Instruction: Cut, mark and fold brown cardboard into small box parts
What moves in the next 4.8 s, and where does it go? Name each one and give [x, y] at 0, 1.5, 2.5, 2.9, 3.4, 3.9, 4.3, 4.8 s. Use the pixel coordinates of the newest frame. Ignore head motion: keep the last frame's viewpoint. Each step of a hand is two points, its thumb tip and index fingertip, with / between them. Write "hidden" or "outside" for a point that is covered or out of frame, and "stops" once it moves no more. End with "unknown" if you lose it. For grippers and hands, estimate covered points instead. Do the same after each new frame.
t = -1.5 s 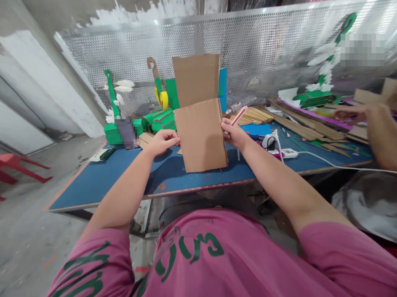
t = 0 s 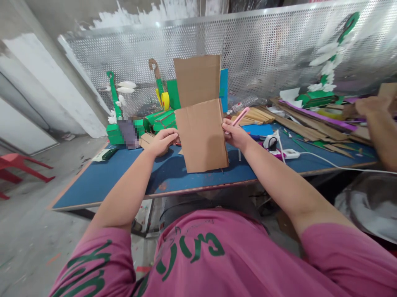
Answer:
flat brown cardboard sheet: [202, 136] [202, 136] [202, 136] [203, 137] [173, 103] [195, 120] [195, 127] [194, 126]
pink utility knife: [239, 117] [240, 117] [239, 117] [239, 117] [236, 118] [233, 123] [237, 119] hidden
left hand: [179, 135]/[179, 140] [181, 138]/[181, 142] [184, 141]/[180, 145] [184, 141]/[180, 146] [164, 122]/[162, 127] [189, 138]/[186, 142] [165, 121]/[164, 116] [168, 124]/[166, 119]
right hand: [222, 125]/[226, 128] [222, 125]/[226, 128] [222, 125]/[226, 128] [221, 125]/[224, 128] [221, 121]/[218, 128] [214, 134]/[214, 129] [218, 128]/[216, 123] unknown

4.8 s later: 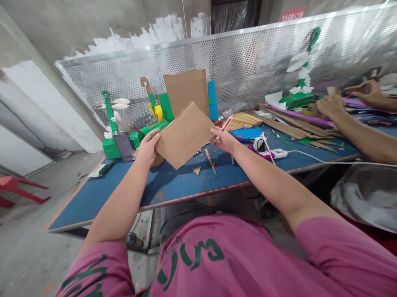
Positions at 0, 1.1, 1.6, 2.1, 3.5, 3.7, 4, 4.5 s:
flat brown cardboard sheet: [186, 135] [142, 116] [154, 134] [164, 135] [179, 137] [167, 131] [164, 132] [170, 138]
pink utility knife: hidden [214, 131] [212, 134] [211, 134] [212, 149] [212, 149] hidden hidden
small folded cardboard box: [158, 160] [158, 160] [158, 160] [166, 162] hidden hidden [194, 143] [197, 146]
left hand: [161, 135]/[159, 131] [136, 129]/[134, 131] [147, 138]/[145, 138] [155, 139]/[154, 137] [163, 141]/[165, 135] [153, 137]/[154, 131] [150, 138]/[151, 132] [163, 152]/[164, 145]

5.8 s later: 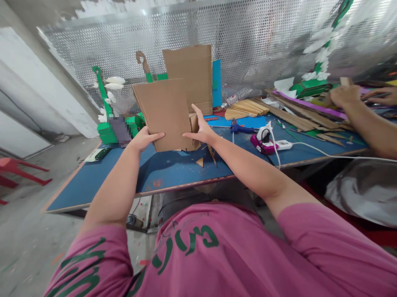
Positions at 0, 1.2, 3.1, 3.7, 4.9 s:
flat brown cardboard sheet: [166, 115] [170, 118] [181, 103] [166, 96] [172, 106]
pink utility knife: [212, 135] [212, 135] [212, 135] [212, 135] [201, 102]
small folded cardboard box: [195, 132] [196, 128] [199, 126] [188, 120] [185, 125]
left hand: [165, 136]/[165, 127] [168, 136]/[169, 129] [189, 139]/[187, 133] [178, 132]/[180, 130] [172, 128]/[177, 132]
right hand: [185, 137]/[192, 102] [186, 132]/[197, 105] [193, 116]/[200, 104] [198, 107]/[197, 111] [203, 114]/[197, 104]

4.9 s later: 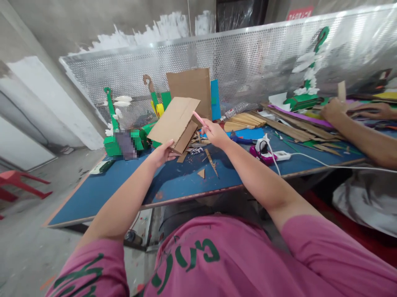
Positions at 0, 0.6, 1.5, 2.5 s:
flat brown cardboard sheet: [174, 121] [172, 121] [169, 116] [166, 111]
pink utility knife: [200, 120] [198, 125] stops
left hand: [174, 141]/[179, 144] [164, 139]/[172, 141] [169, 143]/[169, 143] [169, 142]/[165, 137]
right hand: [203, 128]/[198, 119] [200, 129]/[199, 132] stops

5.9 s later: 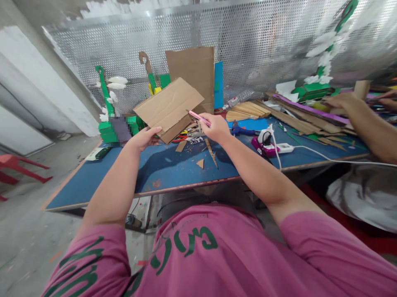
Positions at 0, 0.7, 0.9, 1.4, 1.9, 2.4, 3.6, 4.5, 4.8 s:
flat brown cardboard sheet: hidden [170, 109] [168, 108] [177, 117] [181, 125] [179, 129] stops
pink utility knife: [198, 117] [199, 116] [198, 116] [202, 104] [214, 112] [209, 121] [204, 127] stops
small folded cardboard box: hidden [176, 130] [175, 130] [175, 137] [175, 143] [176, 149] stops
right hand: [202, 122]/[197, 118] [203, 123]/[200, 117] [202, 122]/[199, 118] [202, 116]/[199, 107] [212, 109]/[207, 108] [195, 121]/[197, 124] [194, 133]/[197, 134] [190, 133]/[192, 131] [194, 132]/[196, 134]

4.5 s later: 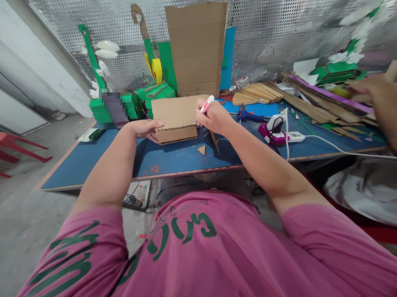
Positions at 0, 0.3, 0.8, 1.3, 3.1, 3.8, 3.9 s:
pink utility knife: [207, 105] [208, 105] [207, 109] [207, 136] [207, 139] [211, 136] [211, 136]
right hand: [193, 114]/[194, 113] [197, 114]/[199, 117] [196, 118]/[200, 120] [202, 132]/[197, 128] [200, 133]/[198, 130] [202, 129]/[201, 127] [202, 130]/[200, 127]

